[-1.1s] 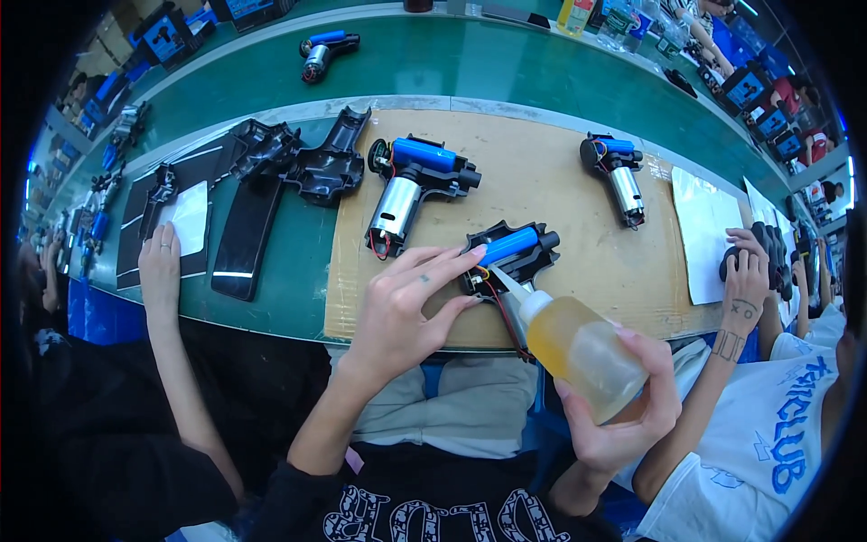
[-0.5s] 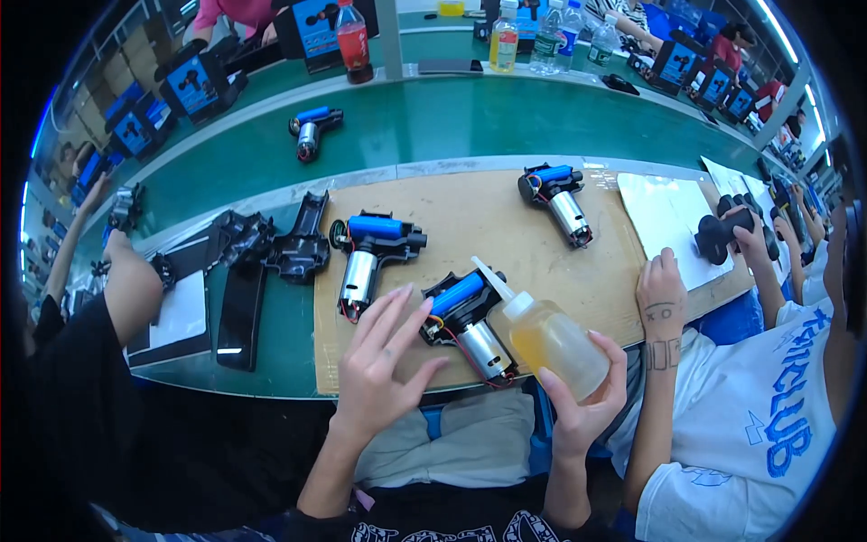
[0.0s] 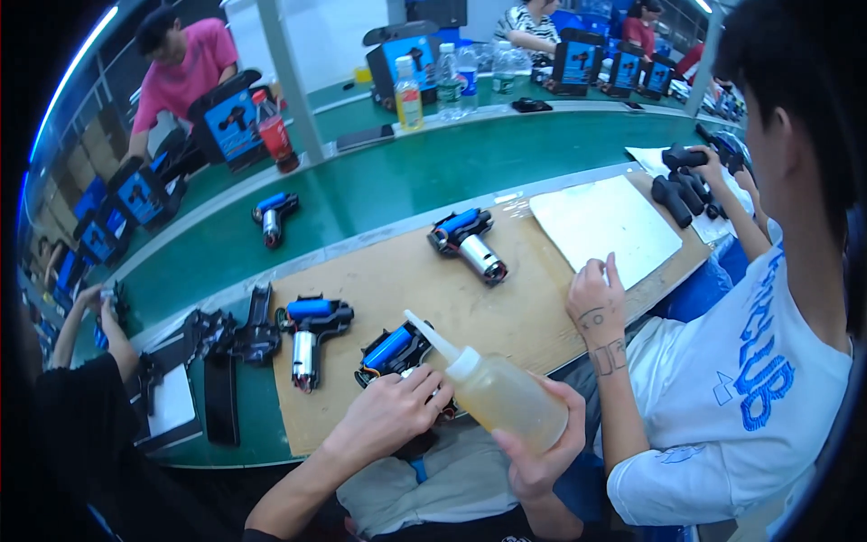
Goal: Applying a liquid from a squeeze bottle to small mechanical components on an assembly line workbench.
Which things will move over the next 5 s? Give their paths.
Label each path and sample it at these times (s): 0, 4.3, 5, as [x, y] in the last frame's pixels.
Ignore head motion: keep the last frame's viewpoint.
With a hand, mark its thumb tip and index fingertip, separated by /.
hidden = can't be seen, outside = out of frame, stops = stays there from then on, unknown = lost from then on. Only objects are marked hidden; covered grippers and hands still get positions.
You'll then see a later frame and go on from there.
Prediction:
squeeze bottle of yellow liquid: [504, 398] [517, 326] [491, 399]
open massage gun with blue battery: [404, 366] [617, 250] [617, 250]
open massage gun with blue battery: [310, 332] [310, 332] [400, 370]
left hand: [425, 408]/[441, 384] [398, 454]/[389, 426] [369, 398]/[354, 374]
right hand: [492, 436]/[548, 378] [510, 356]/[547, 315] [487, 434]/[525, 377]

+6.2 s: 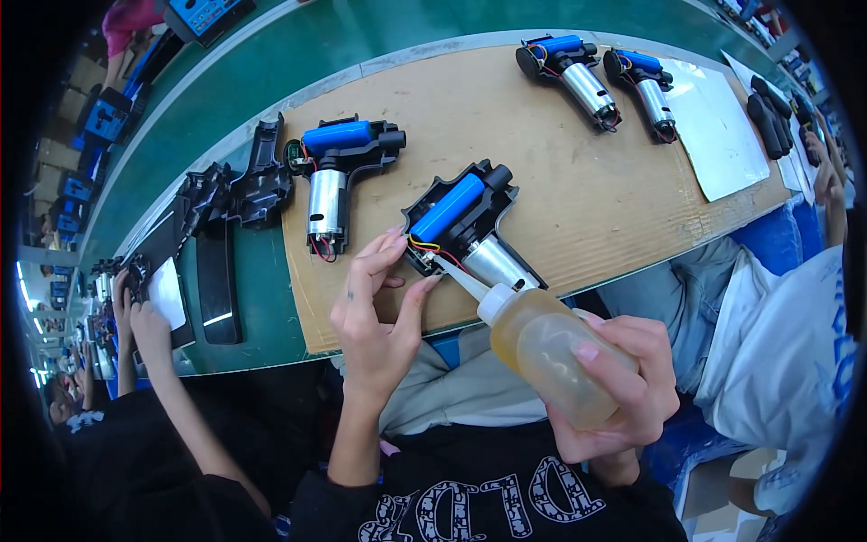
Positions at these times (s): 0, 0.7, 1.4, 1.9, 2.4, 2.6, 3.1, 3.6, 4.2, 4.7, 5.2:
squeeze bottle of yellow liquid: [555, 352] [561, 360] [564, 335] [570, 322] [598, 270] [600, 308] [690, 373] [633, 270] [599, 238] [575, 214] [515, 295]
open massage gun with blue battery: [466, 230] [472, 228] [471, 223] [465, 224] [462, 227] [480, 202] [623, 78] [640, 79] stops
open massage gun with blue battery: [336, 169] [336, 169] [336, 169] [336, 169] [336, 169] [336, 169] [336, 169] [336, 169] [336, 169] [404, 207] [400, 202]
left hand: [430, 279]/[400, 242] [432, 278]/[419, 224] [428, 280]/[421, 223] [424, 278]/[420, 228] [489, 307]/[532, 261] [490, 287]/[502, 254] [627, 115]/[641, 114] [359, 228]/[283, 181] [406, 309]/[358, 266] [387, 250]/[348, 224] [388, 258]/[352, 234]
right hand: [552, 383]/[582, 340] [567, 397]/[570, 347] [563, 373]/[590, 317] [569, 348]/[603, 318] [592, 310]/[639, 253] [573, 355]/[650, 298] [645, 440]/[719, 391] [613, 306]/[675, 274] [603, 278]/[628, 237] [573, 246]/[609, 200] [526, 327]/[535, 269]

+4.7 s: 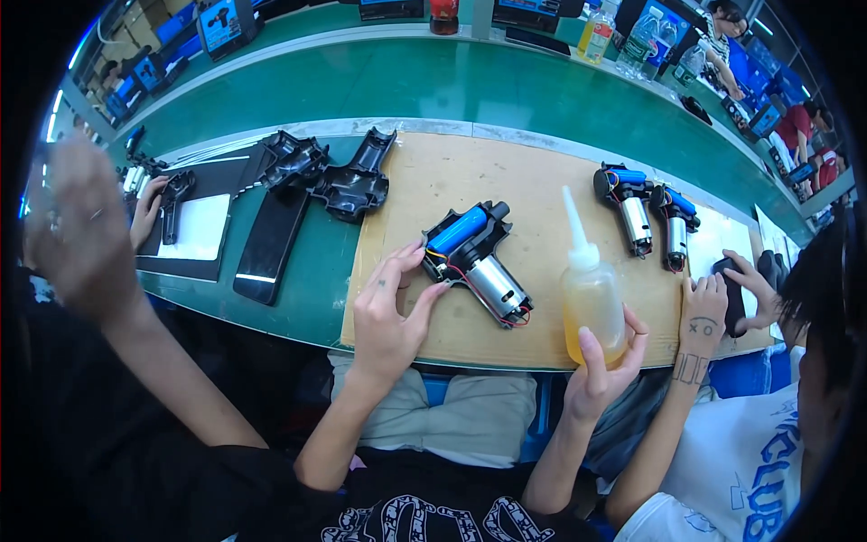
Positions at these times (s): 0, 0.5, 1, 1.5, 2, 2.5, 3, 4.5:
squeeze bottle of yellow liquid: [593, 309] [544, 350] [536, 353] [536, 361] [538, 365] [542, 364] [524, 345] [621, 283]
left hand: [441, 285]/[420, 251] [439, 292]/[421, 261] [435, 299]/[418, 265] [436, 301]/[418, 262] [435, 302]/[419, 264] [436, 303]/[419, 262] [440, 302]/[437, 252] [506, 343]/[535, 307]
right hand: [585, 332]/[621, 306] [539, 378]/[567, 334] [536, 391]/[546, 334] [525, 391]/[557, 345] [526, 396]/[561, 353] [530, 397]/[566, 352] [523, 382]/[541, 330] [632, 306]/[658, 280]

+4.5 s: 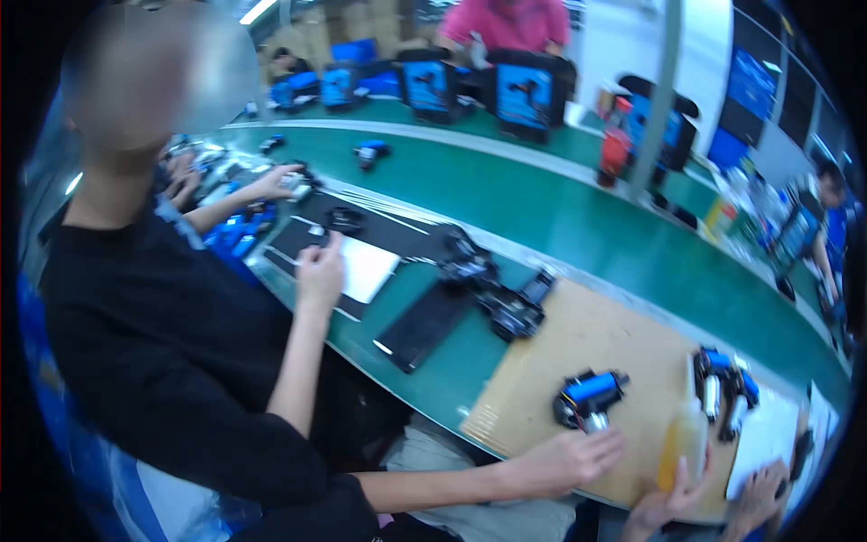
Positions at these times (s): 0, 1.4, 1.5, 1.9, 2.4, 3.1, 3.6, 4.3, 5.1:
squeeze bottle of yellow liquid: [683, 444] [675, 437] [675, 436] [674, 438] [675, 439] [662, 437] [668, 442] [670, 433] [668, 443]
open massage gun with blue battery: [589, 401] [590, 401] [591, 401] [591, 402] [591, 403] [594, 403] [650, 339] [676, 337] [676, 347]
left hand: [582, 470]/[616, 448] [589, 454]/[610, 440] [589, 454]/[609, 440] [585, 455]/[609, 442] [587, 454]/[608, 443] [573, 445]/[604, 436] [632, 374]/[652, 365] [648, 366]/[664, 362] [596, 222]/[613, 173]
right hand: [685, 463]/[710, 446] [688, 450]/[701, 429] [689, 450]/[700, 430] [688, 451]/[700, 432] [688, 451]/[701, 431] [660, 450]/[685, 428] [662, 454]/[688, 435] [661, 442]/[684, 429] [663, 460]/[692, 446]

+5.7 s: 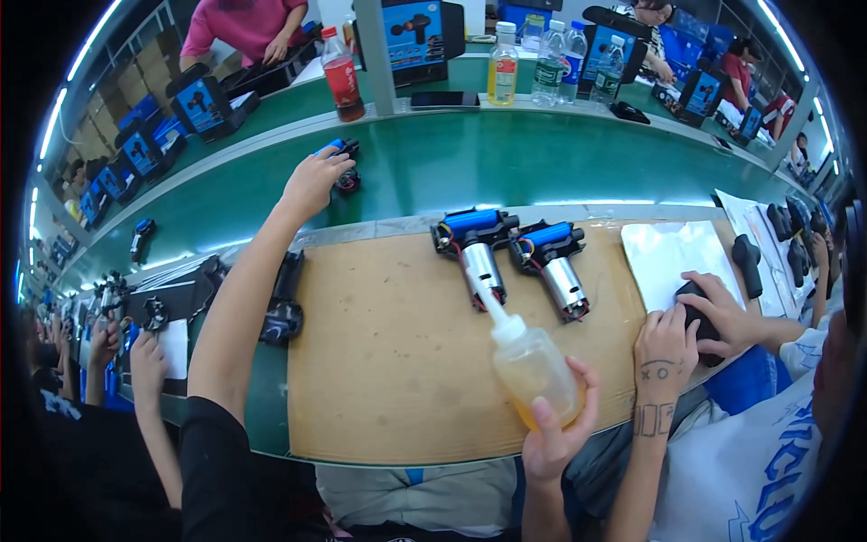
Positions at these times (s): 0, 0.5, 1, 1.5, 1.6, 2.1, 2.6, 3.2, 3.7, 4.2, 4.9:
squeeze bottle of yellow liquid: [534, 373] [550, 371] [543, 369] [542, 371] [540, 373] [533, 362] [562, 366] [568, 357] [513, 379] stops
open massage gun with blue battery: [340, 163] [380, 201] [381, 373] [391, 400] [391, 402] [389, 394] [409, 399] [411, 398] [404, 399] [394, 390] [393, 386]
left hand: [322, 183]/[350, 164] [359, 227]/[390, 209] [393, 438]/[408, 417] [354, 431]/[321, 383] [358, 427]/[335, 389] [361, 418]/[339, 376] [379, 421]/[356, 382] [381, 422]/[355, 381] [371, 420]/[347, 380] [370, 422]/[347, 390] [363, 420]/[345, 389]
right hand: [534, 404]/[572, 356] [548, 398]/[587, 354] [544, 385]/[578, 344] [549, 384]/[582, 344] [547, 383]/[581, 343] [543, 376]/[578, 333] [594, 385]/[555, 333] [529, 379]/[570, 335] [483, 455]/[486, 438] [377, 411]/[364, 401] [383, 425]/[369, 408]

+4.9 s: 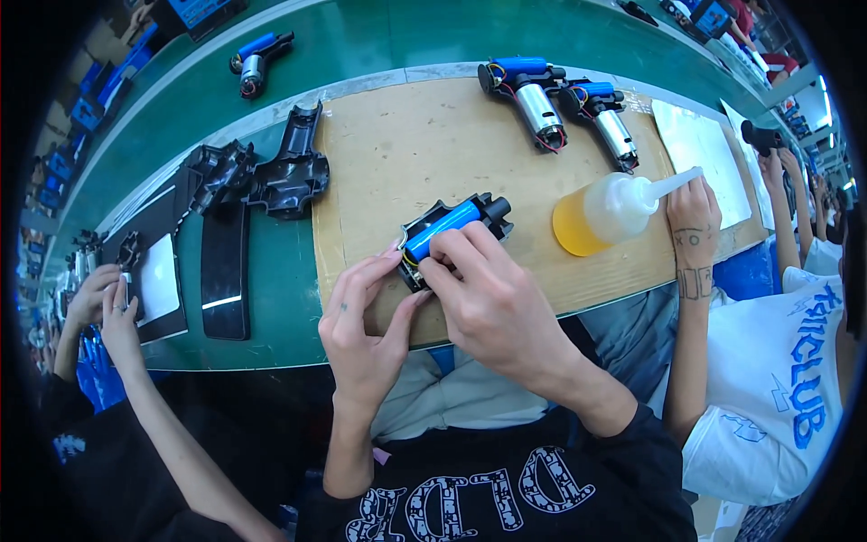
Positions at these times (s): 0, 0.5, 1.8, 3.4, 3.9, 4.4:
open massage gun with blue battery: [257, 60] [257, 60] [373, 24] [423, 115] stops
left hand: [415, 293]/[396, 255] [405, 293]/[392, 251] [399, 34]/[345, 51] unknown
right hand: [450, 290]/[435, 270] [442, 288]/[434, 270] [468, 305]/[481, 257] [474, 313]/[492, 267] [471, 309]/[482, 262] [488, 311]/[505, 269]

